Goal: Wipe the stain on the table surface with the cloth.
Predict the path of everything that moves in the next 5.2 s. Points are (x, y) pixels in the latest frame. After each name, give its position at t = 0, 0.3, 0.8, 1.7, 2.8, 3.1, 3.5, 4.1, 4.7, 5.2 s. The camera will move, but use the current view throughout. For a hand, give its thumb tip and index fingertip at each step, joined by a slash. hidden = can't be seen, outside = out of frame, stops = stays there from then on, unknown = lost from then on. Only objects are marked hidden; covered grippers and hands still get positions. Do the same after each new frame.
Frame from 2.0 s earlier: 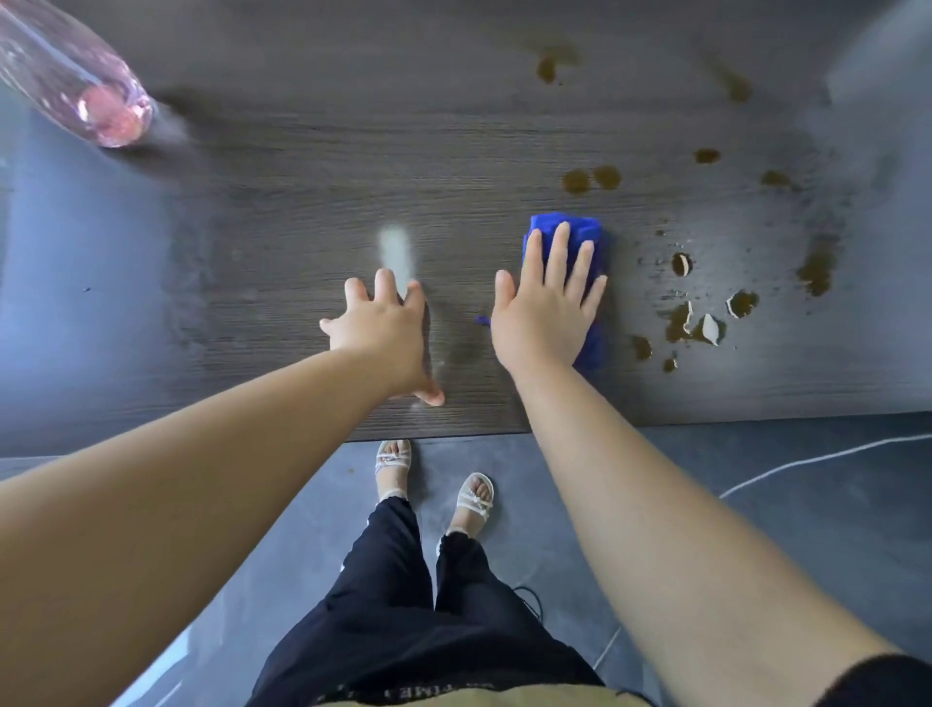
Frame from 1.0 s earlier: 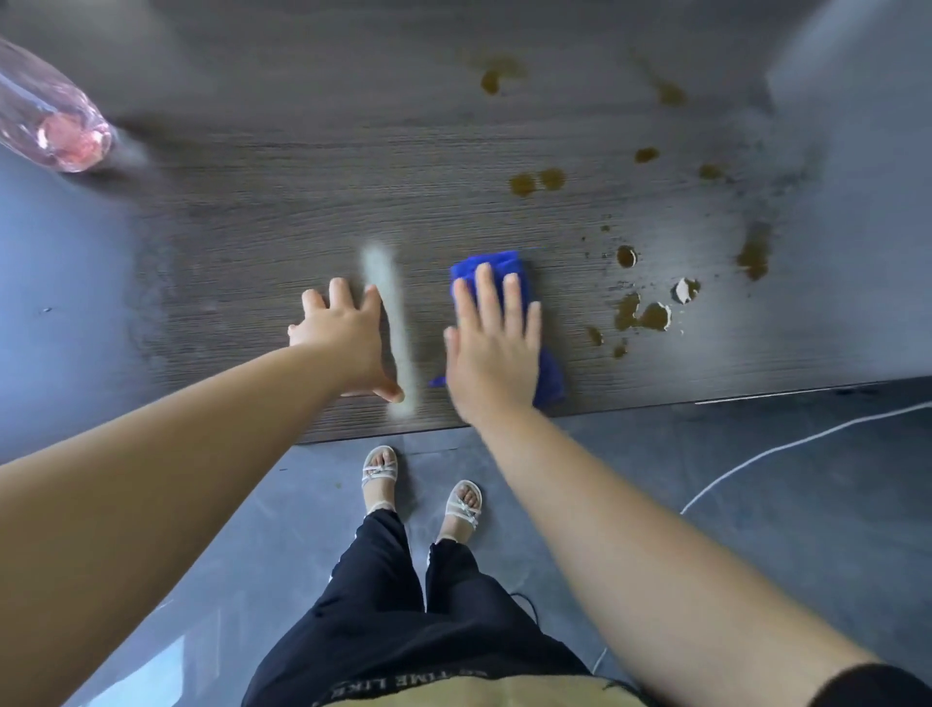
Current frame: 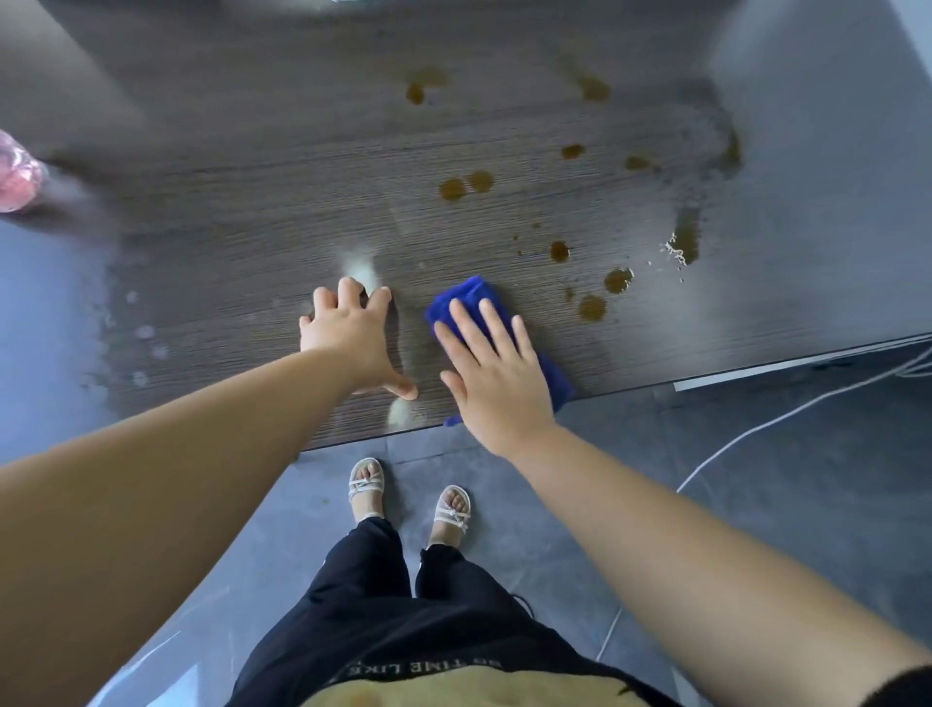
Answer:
folded blue cloth: (495, 346) (556, 323) (580, 316) (626, 307) (555, 254) (534, 301) (508, 255) (480, 271) (462, 248) (451, 217)
left hand: (421, 398)/(385, 294) (420, 397)/(384, 293) (421, 393)/(388, 288) (459, 379)/(412, 265) (460, 381)/(411, 268) (461, 382)/(410, 268) (462, 367)/(414, 273) (381, 295)/(316, 199) stops
right hand: (450, 370)/(445, 327) (509, 311)/(525, 272) (527, 297)/(552, 263) (577, 319)/(578, 280) (506, 264)/(507, 226) (505, 348)/(478, 312) (468, 279)/(464, 240) (450, 310)/(429, 277) (441, 288)/(411, 260) (433, 257)/(401, 237)

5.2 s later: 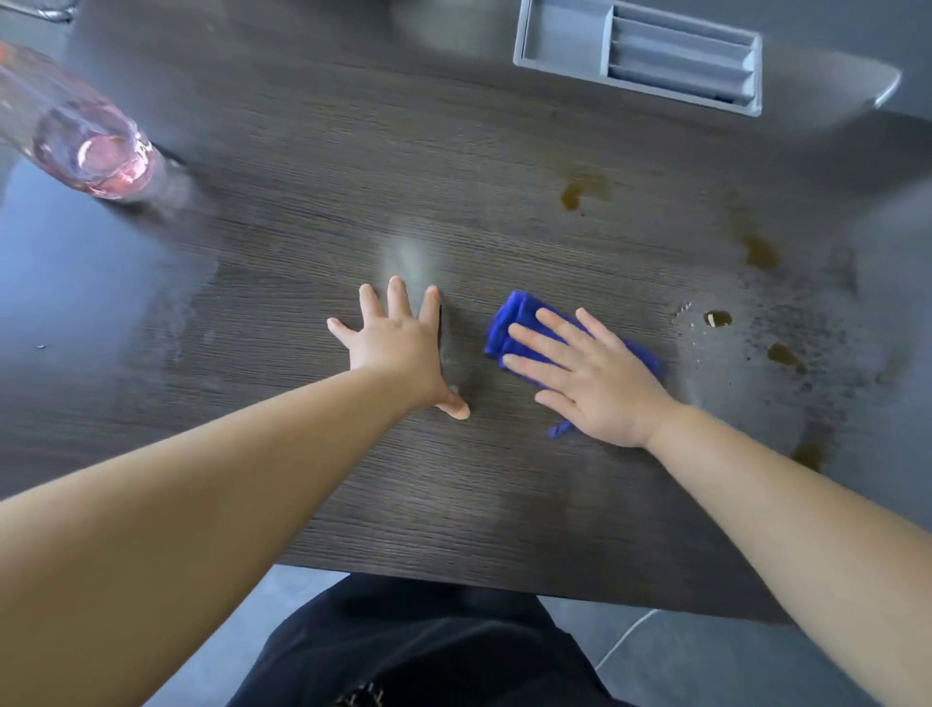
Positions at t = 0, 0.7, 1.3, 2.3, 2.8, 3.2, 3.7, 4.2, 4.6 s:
folded blue cloth: (568, 353) (583, 298) (582, 261) (583, 204) (562, 172) (551, 183) (526, 204) (555, 280) (545, 351)
left hand: (469, 414)/(431, 282) (470, 410)/(432, 279) (471, 412)/(429, 280) (454, 334)/(399, 221) (454, 335)/(398, 224) (453, 332)/(398, 220) (451, 332)/(396, 219) (450, 328)/(397, 214) (448, 328)/(397, 211)
right hand: (534, 388)/(506, 351) (532, 304)/(538, 260) (527, 256)/(543, 217) (528, 192)/(546, 155) (507, 164)/(521, 127) (504, 191)/(500, 155) (487, 216)/(475, 183) (515, 305)/(499, 268) (502, 381)/(492, 333)

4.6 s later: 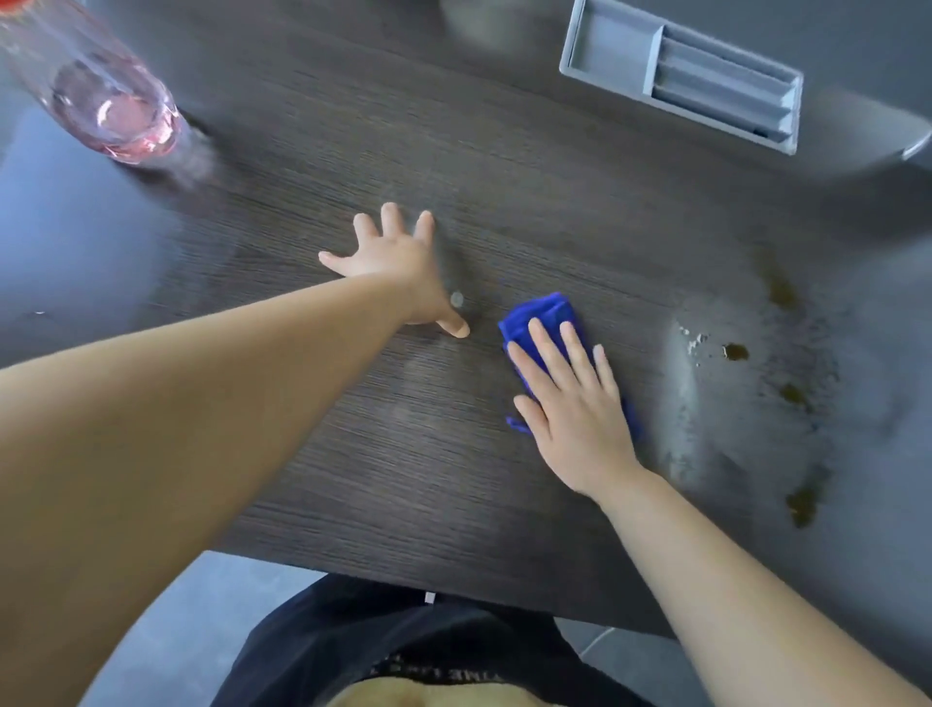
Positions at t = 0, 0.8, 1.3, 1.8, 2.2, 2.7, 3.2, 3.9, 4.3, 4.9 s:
folded blue cloth: (565, 369) (633, 433) (695, 487) (714, 514) (789, 550) (841, 536) (850, 543) (754, 535) (783, 525) (747, 484)
left hand: (470, 335)/(428, 209) (537, 425)/(538, 365) (610, 464)/(593, 405) (617, 478)/(590, 404) (690, 529)/(673, 414) (676, 539)/(665, 411) (676, 538)/(666, 413) (675, 538)/(662, 412) (675, 537)/(664, 414) (642, 464)/(640, 335)
right hand: (518, 394)/(511, 344) (580, 424)/(597, 379) (646, 470)/(666, 423) (662, 496)/(682, 447) (740, 532)/(756, 486) (800, 498)/(827, 466) (815, 506)/(828, 470) (696, 542)/(703, 487) (734, 504)/(763, 464) (693, 499)/(697, 447)

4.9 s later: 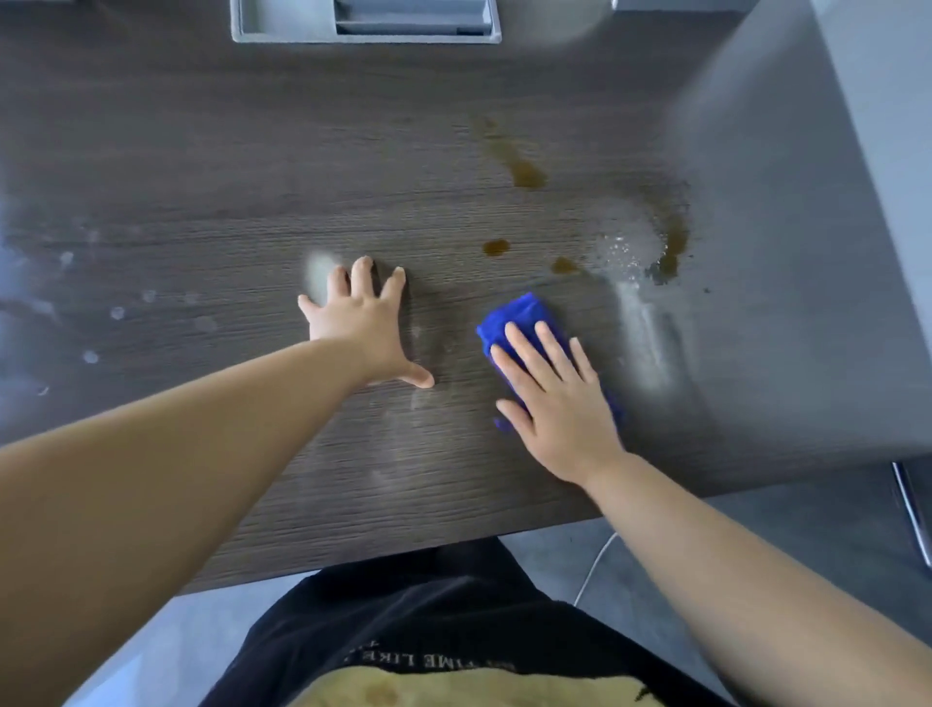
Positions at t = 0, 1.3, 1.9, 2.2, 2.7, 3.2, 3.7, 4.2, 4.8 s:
folded blue cloth: (545, 364) (519, 284) (525, 325) (541, 222) (522, 168) (498, 160) (471, 156) (467, 151) (509, 227)
left hand: (435, 384)/(398, 264) (437, 383)/(395, 266) (443, 350)/(382, 232) (424, 310)/(344, 201) stops
right hand: (499, 398)/(495, 348) (464, 292)/(475, 252) (491, 365)/(475, 321) (493, 226)/(502, 182) (475, 165)/(483, 128) (451, 167)/(450, 133) (431, 176)/(418, 146) (435, 176)/(417, 146) (463, 229)/(471, 190)

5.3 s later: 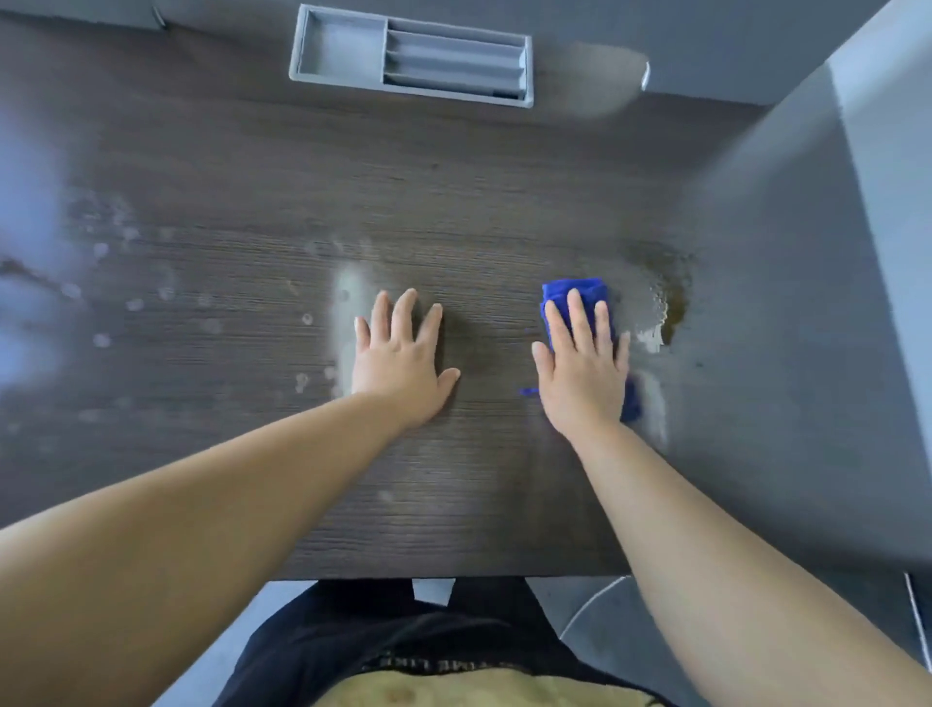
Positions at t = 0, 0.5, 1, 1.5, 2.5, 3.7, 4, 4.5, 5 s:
folded blue cloth: (584, 350) (665, 387) (706, 399) (748, 452) (750, 384) (660, 345) (677, 269) (673, 251) (646, 213)
left hand: (459, 363)/(433, 296) (542, 437)/(509, 329) (542, 437)/(510, 327) (602, 426)/(590, 347) (586, 400)/(545, 284) (585, 399)/(540, 286) (586, 399)/(541, 286) (573, 302)/(528, 226) (543, 304)/(497, 205)
right hand: (538, 339)/(552, 301) (620, 381)/(626, 346) (660, 388)/(670, 350) (706, 435)/(717, 399) (703, 359)/(722, 329) (635, 381)/(609, 343) (630, 258)/(643, 227) (621, 235)/(641, 205) (598, 195)/(618, 165)

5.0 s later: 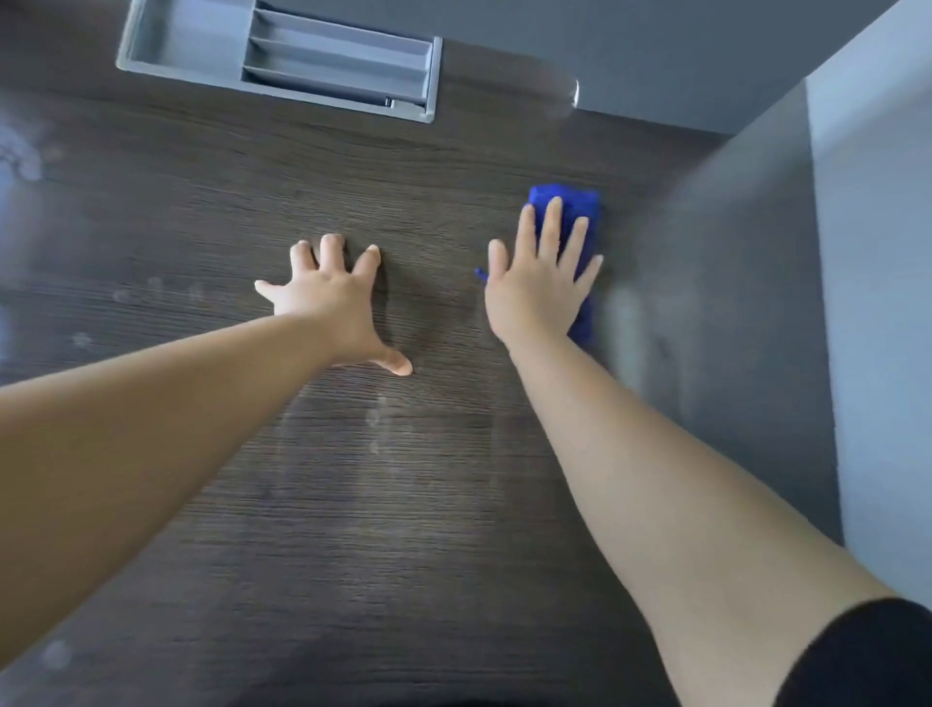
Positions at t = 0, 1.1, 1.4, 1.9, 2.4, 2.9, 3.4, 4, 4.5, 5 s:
folded blue cloth: (556, 264) (480, 243) (553, 305) (547, 413) (530, 513) (504, 592) (332, 576) (232, 569) (215, 482) (204, 454)
left hand: (415, 374)/(374, 244) (416, 370)/(375, 248) (416, 373)/(374, 246) (435, 383)/(421, 323) (447, 496)/(425, 425) (436, 507)/(418, 432) (149, 580)/(101, 509) (122, 596)/(68, 509) (122, 598)/(69, 507) (116, 593)/(68, 519)
right hand: (498, 240)/(530, 202) (442, 279)/(431, 238) (498, 298)/(520, 258) (488, 428)/(501, 375) (470, 548)/(476, 483) (434, 610)/(461, 546) (256, 590)/(296, 517) (149, 628)/(171, 549) (121, 541)/(145, 461) (126, 514)/(142, 442)

